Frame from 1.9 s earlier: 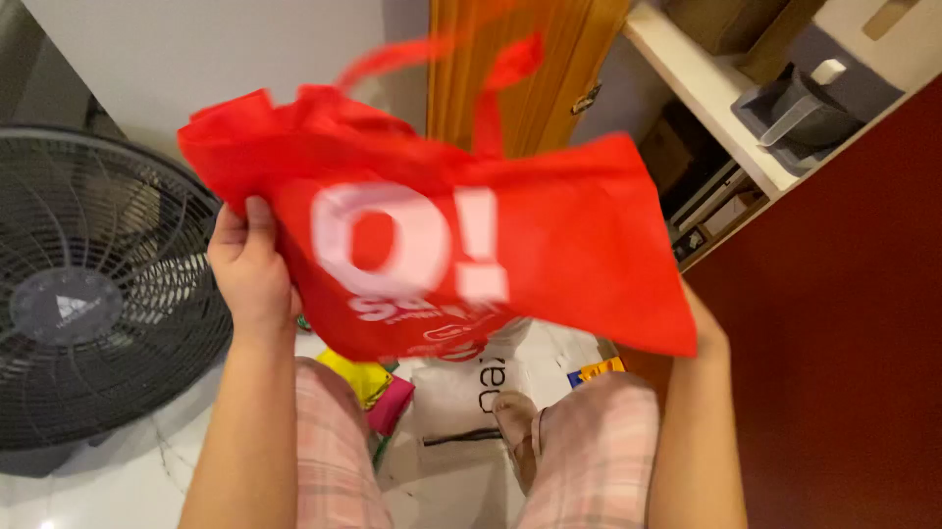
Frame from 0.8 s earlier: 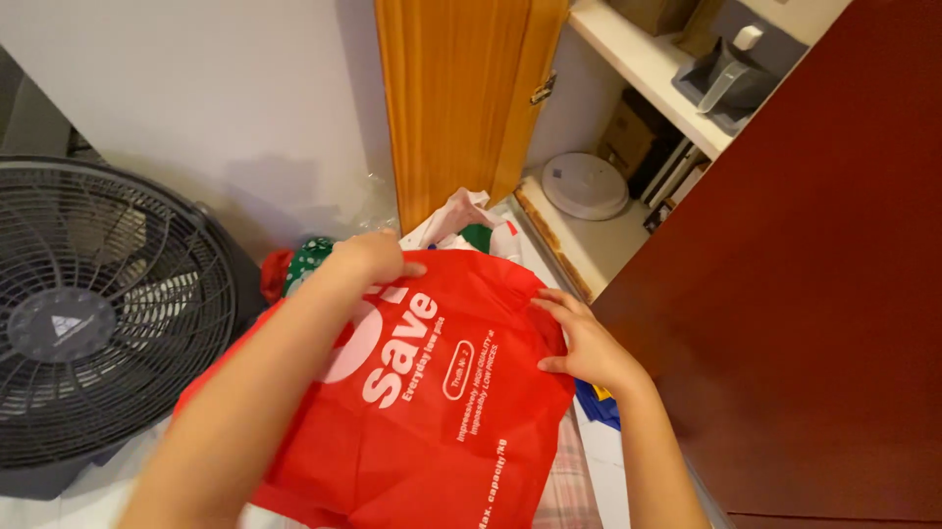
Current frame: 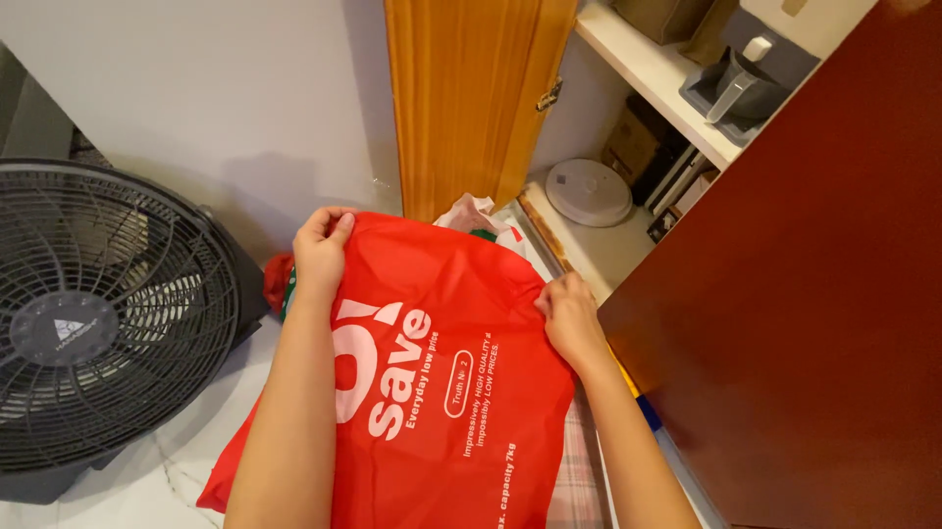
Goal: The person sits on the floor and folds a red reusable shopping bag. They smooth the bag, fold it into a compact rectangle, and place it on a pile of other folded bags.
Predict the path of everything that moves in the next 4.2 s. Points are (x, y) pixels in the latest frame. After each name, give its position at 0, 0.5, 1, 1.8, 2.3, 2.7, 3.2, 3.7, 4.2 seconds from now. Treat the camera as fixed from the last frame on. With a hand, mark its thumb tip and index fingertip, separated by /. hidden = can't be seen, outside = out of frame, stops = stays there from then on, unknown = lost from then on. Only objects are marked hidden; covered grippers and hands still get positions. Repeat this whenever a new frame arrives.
red O! Save shopping bag: (424, 379) (429, 377) (420, 401) (414, 394) (421, 397) (427, 403) (431, 398) (419, 400) (408, 396)
left hand: (349, 216)/(353, 213) (312, 238)/(318, 203) (295, 333)/(302, 307) (321, 285)/(326, 274) (343, 289)/(342, 258) (398, 295)/(405, 282) (451, 281)/(425, 280) (457, 287)/(435, 277) (434, 259)/(431, 248)
right hand: (537, 305)/(542, 296) (588, 281)/(582, 292) (529, 346)/(526, 335) (533, 288)/(533, 291) (483, 356)/(500, 310) (506, 314)/(512, 306) (522, 285)/(517, 279) (533, 329)/(537, 292) (559, 315)/(536, 304)

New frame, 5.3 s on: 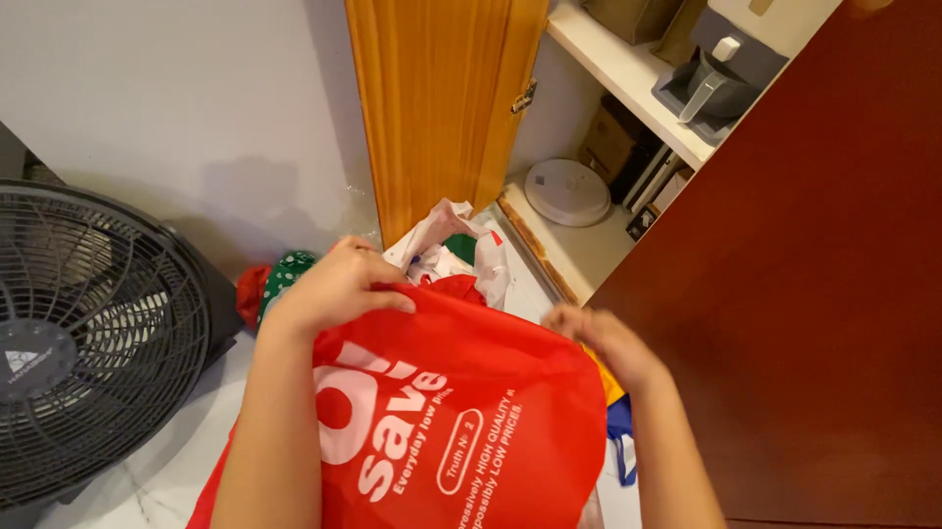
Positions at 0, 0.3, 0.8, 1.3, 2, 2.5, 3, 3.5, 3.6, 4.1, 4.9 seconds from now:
red O! Save shopping bag: (427, 419) (419, 416) (409, 420) (416, 409) (399, 399) (379, 407) (359, 396) (350, 418) (356, 424) (378, 434) (379, 434)
left hand: (412, 312)/(400, 294) (425, 319)/(414, 283) (405, 314)/(390, 295) (381, 262)/(350, 271) (272, 271)/(261, 247) (209, 274)/(196, 240) (198, 269)/(182, 245) (258, 362)/(243, 309) (267, 391)/(281, 356) (313, 402)/(317, 385) (305, 382)/(300, 363)
right hand: (569, 319)/(552, 338) (475, 309)/(458, 316) (438, 323)/(414, 328) (491, 338)/(467, 341) (466, 292)/(445, 289) (495, 271)/(479, 296) (460, 270)/(466, 267) (409, 335)/(418, 323) (421, 385)/(421, 369) (364, 361)/(367, 344) (343, 333)/(358, 319)

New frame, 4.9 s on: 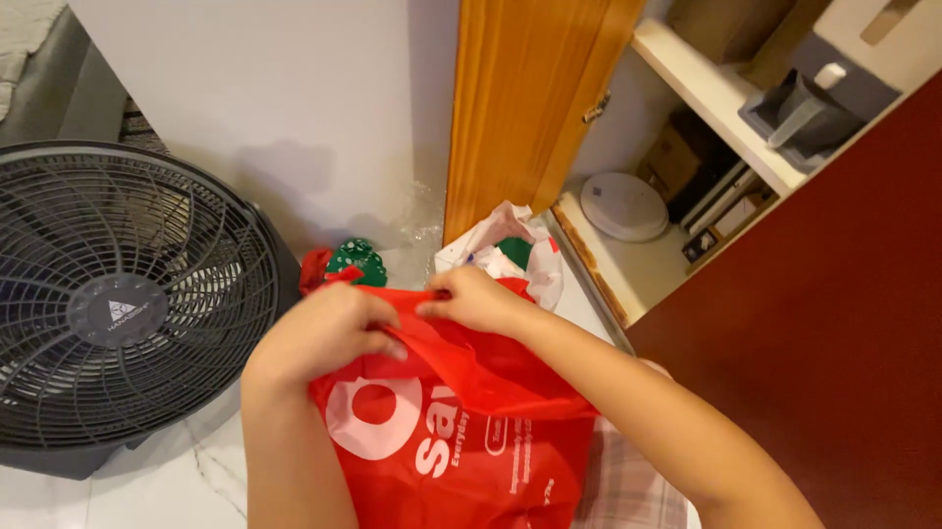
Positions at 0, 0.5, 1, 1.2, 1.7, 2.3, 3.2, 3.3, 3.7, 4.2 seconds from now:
red O! Save shopping bag: (449, 414) (450, 420) (459, 409) (462, 414) (466, 408) (458, 403) (469, 350) (467, 358) (469, 367) (469, 373)
left hand: (391, 353)/(386, 335) (385, 319)/(374, 311) (397, 268)/(377, 269) (408, 260)/(388, 257) (453, 270)/(447, 238) (362, 332)/(345, 338) (379, 325)/(364, 294) (375, 324)/(355, 292) (446, 435)/(453, 395) (416, 386)/(426, 367)
right hand: (419, 312)/(431, 301) (434, 317)/(420, 288) (597, 356)/(582, 343) (612, 336)/(587, 327) (615, 312)/(613, 312) (567, 403)/(569, 371) (619, 413)/(576, 374) (613, 421)/(568, 378) (579, 398)/(573, 377) (576, 393)/(577, 365)

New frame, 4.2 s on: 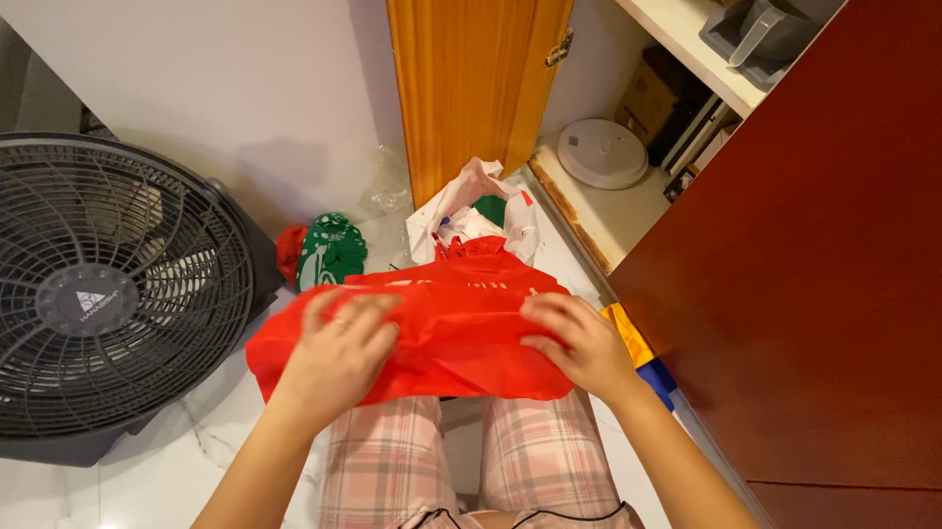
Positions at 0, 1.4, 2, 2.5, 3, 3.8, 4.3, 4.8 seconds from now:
red O! Save shopping bag: (427, 331) (435, 313) (415, 320) (411, 327) (408, 328) (409, 352) (404, 312) (416, 322)
left hand: (377, 349)/(383, 330) (271, 368)/(267, 361) (399, 379)/(415, 350) (394, 391)/(404, 371) (425, 395)/(425, 376) (373, 432)/(371, 428) (372, 374)/(366, 327) (480, 371)/(457, 311)
right hand: (536, 339)/(534, 311) (583, 335)/(589, 328) (484, 367)/(478, 349) (470, 389)/(471, 351) (473, 408)/(467, 382) (541, 338)/(507, 318) (497, 413)/(482, 388) (556, 345)/(561, 333)

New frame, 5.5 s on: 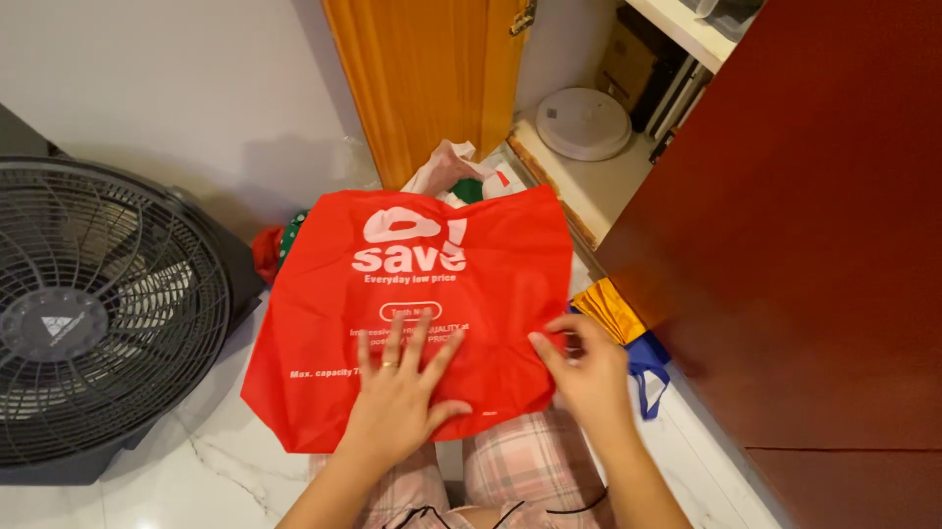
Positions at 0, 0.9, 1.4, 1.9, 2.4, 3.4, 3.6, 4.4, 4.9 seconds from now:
red O! Save shopping bag: (412, 316) (382, 319) (388, 316) (383, 318) (403, 301) (453, 313) (455, 323) (457, 339) (476, 360)
left hand: (471, 407)/(456, 333) (486, 338)/(472, 277) (402, 331)/(418, 311) (391, 312)/(397, 307) (372, 312)/(377, 314) (348, 362)/(313, 315) (344, 367)/(324, 338) (368, 412)/(372, 406) (424, 498)/(406, 467)
right hand: (553, 335)/(562, 326) (512, 363)/(505, 325) (499, 287)/(487, 301) (503, 257)/(484, 282) (544, 199)/(540, 192) (626, 242)/(651, 201) (629, 254)/(652, 214) (683, 265)/(679, 265) (712, 307)/(703, 282)

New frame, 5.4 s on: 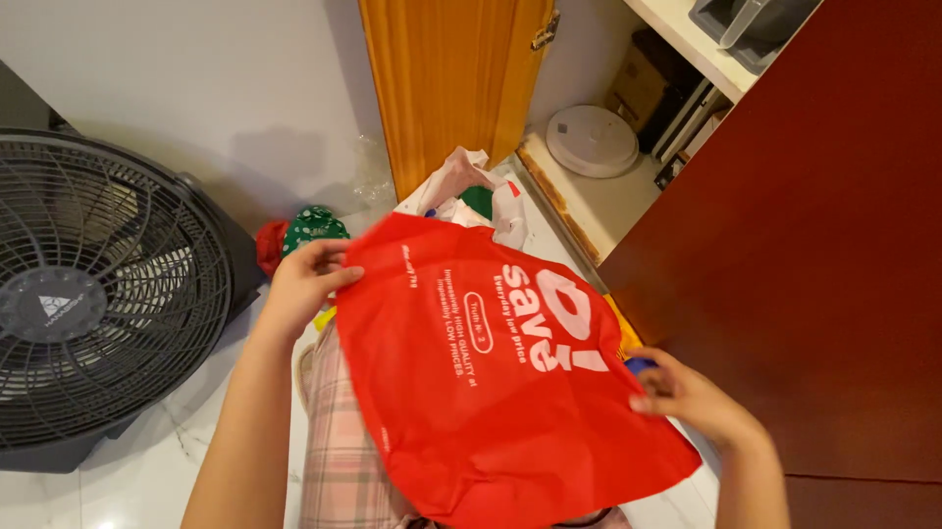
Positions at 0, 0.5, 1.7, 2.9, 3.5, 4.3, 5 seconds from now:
red O! Save shopping bag: (493, 370) (485, 348) (509, 286) (471, 356) (474, 385) (435, 370) (424, 356)
left hand: (355, 275)/(347, 249) (303, 329)/(318, 311) (311, 310)/(286, 220) (324, 286)/(308, 263) (294, 314)/(313, 302) (264, 360)/(238, 308) (465, 457)/(467, 369)
right hand: (634, 410)/(624, 365) (582, 228)/(577, 230) (609, 171)/(571, 167) (434, 460)/(408, 406) (514, 513)/(482, 494) (507, 336)/(533, 251) (516, 246)/(514, 250)

